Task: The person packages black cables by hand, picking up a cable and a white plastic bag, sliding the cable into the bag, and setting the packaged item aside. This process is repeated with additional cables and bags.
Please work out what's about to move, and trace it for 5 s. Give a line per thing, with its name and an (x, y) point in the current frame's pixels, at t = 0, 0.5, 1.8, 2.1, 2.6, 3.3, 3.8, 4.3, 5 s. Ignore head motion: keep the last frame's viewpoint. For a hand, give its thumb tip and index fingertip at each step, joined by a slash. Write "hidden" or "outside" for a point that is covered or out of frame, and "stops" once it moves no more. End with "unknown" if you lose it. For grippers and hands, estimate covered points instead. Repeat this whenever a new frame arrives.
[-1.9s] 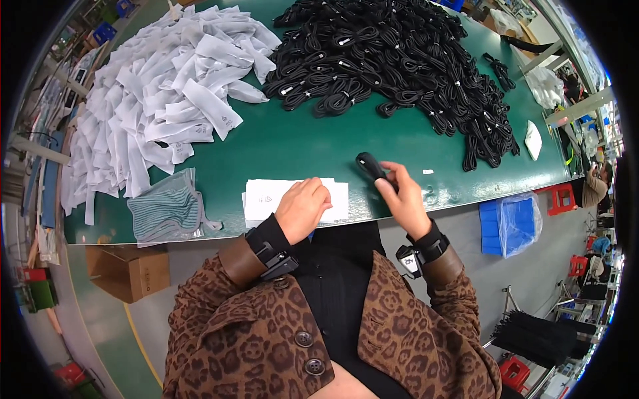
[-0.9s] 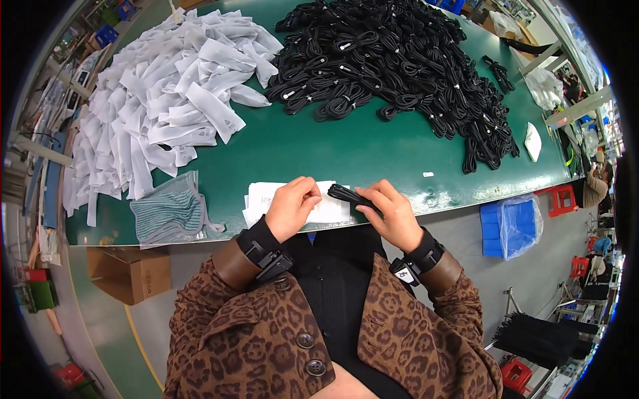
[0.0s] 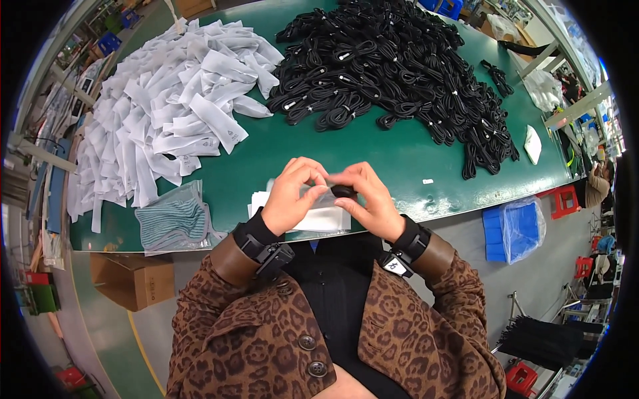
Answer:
white plastic bag: (305, 197) (293, 172) hidden hidden hidden hidden hidden hidden hidden
coiled black cable: (392, 120) (392, 120) (433, 207) (387, 176) (369, 194) (385, 185) (357, 211) (345, 204) (323, 186)
white plastic bag: hidden (297, 225) (297, 225) (297, 225) (300, 207) (300, 210) (294, 202) (308, 205) (305, 225)
left hand: (324, 191)/(320, 186) (264, 143)/(272, 141) (240, 212)/(229, 205) (314, 208)/(313, 197) (331, 207)/(326, 203) (324, 202)/(320, 201) (321, 201)/(319, 197) (324, 199)/(320, 195) (318, 177)/(325, 181)
right hand: (337, 198)/(336, 181) (343, 180)/(334, 160) (441, 217)/(441, 193) (396, 188)/(394, 166) (371, 201)/(374, 184) (379, 193)/(385, 179) (362, 213)/(362, 201) (355, 208)/(351, 196) (336, 212)/(328, 199)

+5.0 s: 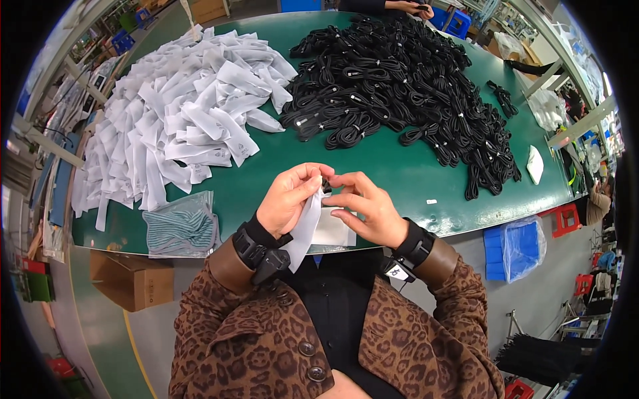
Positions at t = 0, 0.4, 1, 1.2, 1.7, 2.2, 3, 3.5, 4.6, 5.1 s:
white plastic bag: (306, 225) (314, 231) (244, 138) (259, 147) stops
bunch of coiled black cables: (333, 122) (333, 122) (333, 122) (333, 122) (333, 122) (338, 138) (391, 186) (404, 187) stops
coiled black cable: hidden hidden hidden hidden hidden hidden (375, 216) (390, 226) (371, 240) (367, 257)
white plastic bag: (334, 225) (334, 225) (334, 225) (334, 225) (334, 225) (334, 225) (334, 225) (334, 225) (319, 253) (328, 236)
left hand: (318, 177)/(325, 181) (324, 182)/(330, 184) (250, 160)/(244, 145) (285, 240)/(280, 213) (250, 299)/(248, 295) (252, 295)/(249, 290) (325, 258)/(323, 248) (346, 257)/(342, 249) (339, 248)/(336, 247) (346, 253)/(347, 251)
right hand: (336, 212)/(329, 199) (344, 204)/(342, 201) (385, 195)/(387, 192) (404, 194)/(405, 189) (438, 124)/(441, 113) (311, 136)/(313, 118) (360, 214)/(361, 195) (378, 231)/(391, 219) (383, 250)/(380, 237) (370, 258)/(367, 246)

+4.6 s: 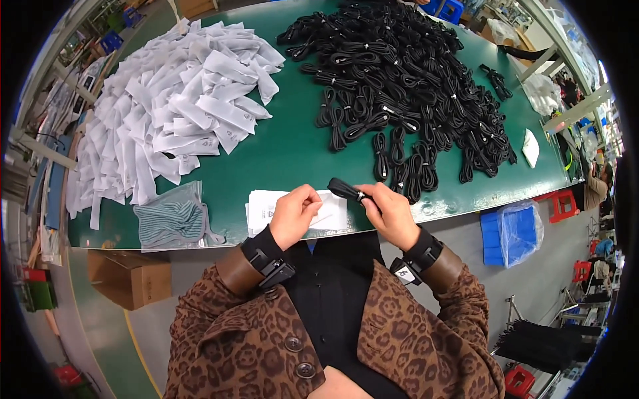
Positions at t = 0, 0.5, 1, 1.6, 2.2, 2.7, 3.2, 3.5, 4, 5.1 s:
coiled black cable: (350, 193) (348, 211) (335, 181) hidden hidden hidden hidden hidden hidden hidden
white plastic bag: (295, 210) (301, 190) (304, 190) (191, 111) stops
coiled black cable: hidden hidden (265, 131) (265, 131) (331, 164) (358, 202) (349, 216) (348, 209) (282, 147) hidden
white plastic bag: hidden hidden (297, 212) (297, 212) (297, 212) (295, 210) (300, 193) (305, 201) (289, 157) hidden
left hand: (318, 204)/(315, 204) (325, 208)/(325, 205) (315, 182)/(313, 178) (220, 140)/(212, 126) (330, 216)/(329, 204) (326, 207)/(323, 205) (327, 208)/(325, 205) (332, 210)/(331, 206) (255, 139)/(259, 143) (241, 141)/(248, 108)
right hand: (364, 202)/(360, 188) (352, 212)/(347, 200) (339, 188)/(341, 169) (300, 141)/(288, 127) (340, 173)/(338, 157) (366, 213)/(359, 190) (362, 222)/(351, 208) (350, 209)/(354, 199) (349, 183)/(355, 159) (387, 186)/(380, 162)

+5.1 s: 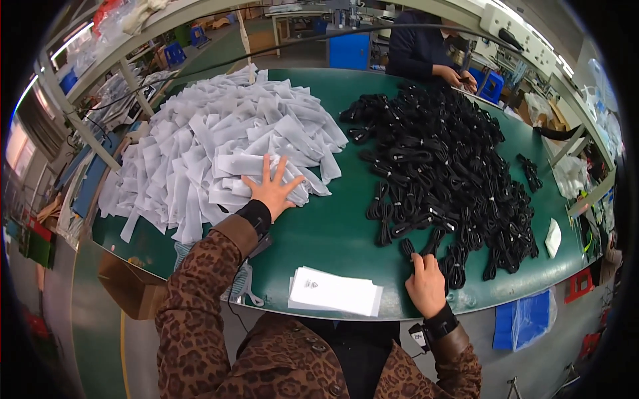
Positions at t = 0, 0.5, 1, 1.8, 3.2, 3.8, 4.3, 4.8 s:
white plastic bag: (247, 165) (238, 148) hidden hidden hidden hidden hidden hidden
coiled black cable: (410, 254) (413, 259) (414, 258) (419, 267) (392, 302) hidden hidden hidden
white plastic bag: (332, 291) (332, 291) (332, 291) (332, 291) (340, 281) (344, 250) hidden hidden
coiled black cable: (409, 225) (409, 225) (409, 225) (409, 225) (409, 225) (408, 228) (406, 230) (391, 291)
left hand: (291, 209)/(304, 179) (276, 178)/(285, 153) (236, 285)/(226, 268) (240, 262)/(235, 255) (362, 296)/(363, 294) (327, 232)/(329, 226) (359, 295)/(361, 287) (357, 289)/(355, 285)
right hand: (417, 277)/(415, 256) (421, 280)/(419, 256) (415, 274)/(420, 254) (424, 277)/(426, 264) (390, 305)/(389, 289) (402, 253)/(400, 234) (412, 249)/(413, 229) (401, 301)/(398, 284)

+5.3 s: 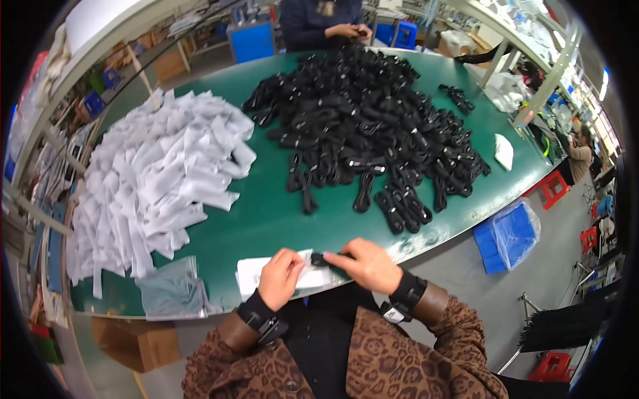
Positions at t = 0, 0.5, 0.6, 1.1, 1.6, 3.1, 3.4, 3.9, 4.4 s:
coiled black cable: (329, 260) (335, 255) (332, 258) (308, 244) (222, 193) hidden hidden hidden hidden
white plastic bag: (280, 272) (280, 250) (281, 253) (291, 252) (210, 202) hidden hidden hidden hidden
coiled black cable: (363, 193) (363, 193) (363, 193) (363, 193) (368, 195) (353, 221) (352, 221) (350, 219) (347, 219)
white plastic bag: hidden hidden hidden (282, 268) (282, 268) (282, 268) (290, 266) stops
left hand: (300, 263)/(298, 262) (303, 257)/(301, 254) (305, 257)/(303, 255) (285, 241)/(282, 238) (207, 183)/(208, 182) (307, 280)/(305, 272) (306, 279)/(301, 274) (298, 270)/(295, 270) (295, 271)/(292, 270)
right hand: (348, 266)/(328, 256) (349, 261)/(329, 253) (346, 263)/(329, 253) (322, 251)/(309, 231) (363, 216)/(368, 207) (358, 233)/(357, 212) (356, 234)/(356, 214) stops

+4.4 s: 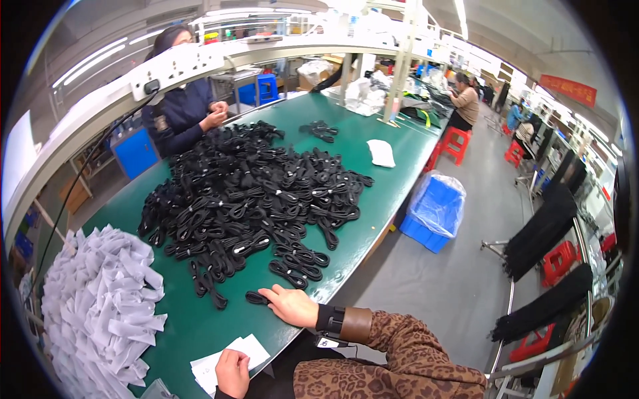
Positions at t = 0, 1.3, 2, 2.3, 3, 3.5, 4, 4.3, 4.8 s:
coiled black cable: (262, 298) (264, 301) (258, 311) (262, 322) (260, 338) (258, 340) (262, 346) (259, 345) (223, 334)
white plastic bag: (227, 362) (223, 366) (224, 362) (224, 366) (203, 368) (198, 365) (196, 370) (194, 369) (204, 356)
left hand: (245, 359)/(242, 359) (252, 359)/(247, 360) (251, 360)/(245, 360) (249, 362)/(244, 364) (247, 354)/(244, 354) (243, 351)/(239, 351) (250, 355)/(246, 353) (247, 354)/(243, 353) (209, 340)/(209, 343)
right hand: (273, 306)/(264, 289) (271, 308)/(275, 297) (267, 320)/(253, 310) (266, 324)/(258, 320) (274, 341)/(264, 332) (275, 341)/(259, 333) (262, 343)/(261, 338) (263, 338)/(263, 339) (232, 340)/(220, 325)

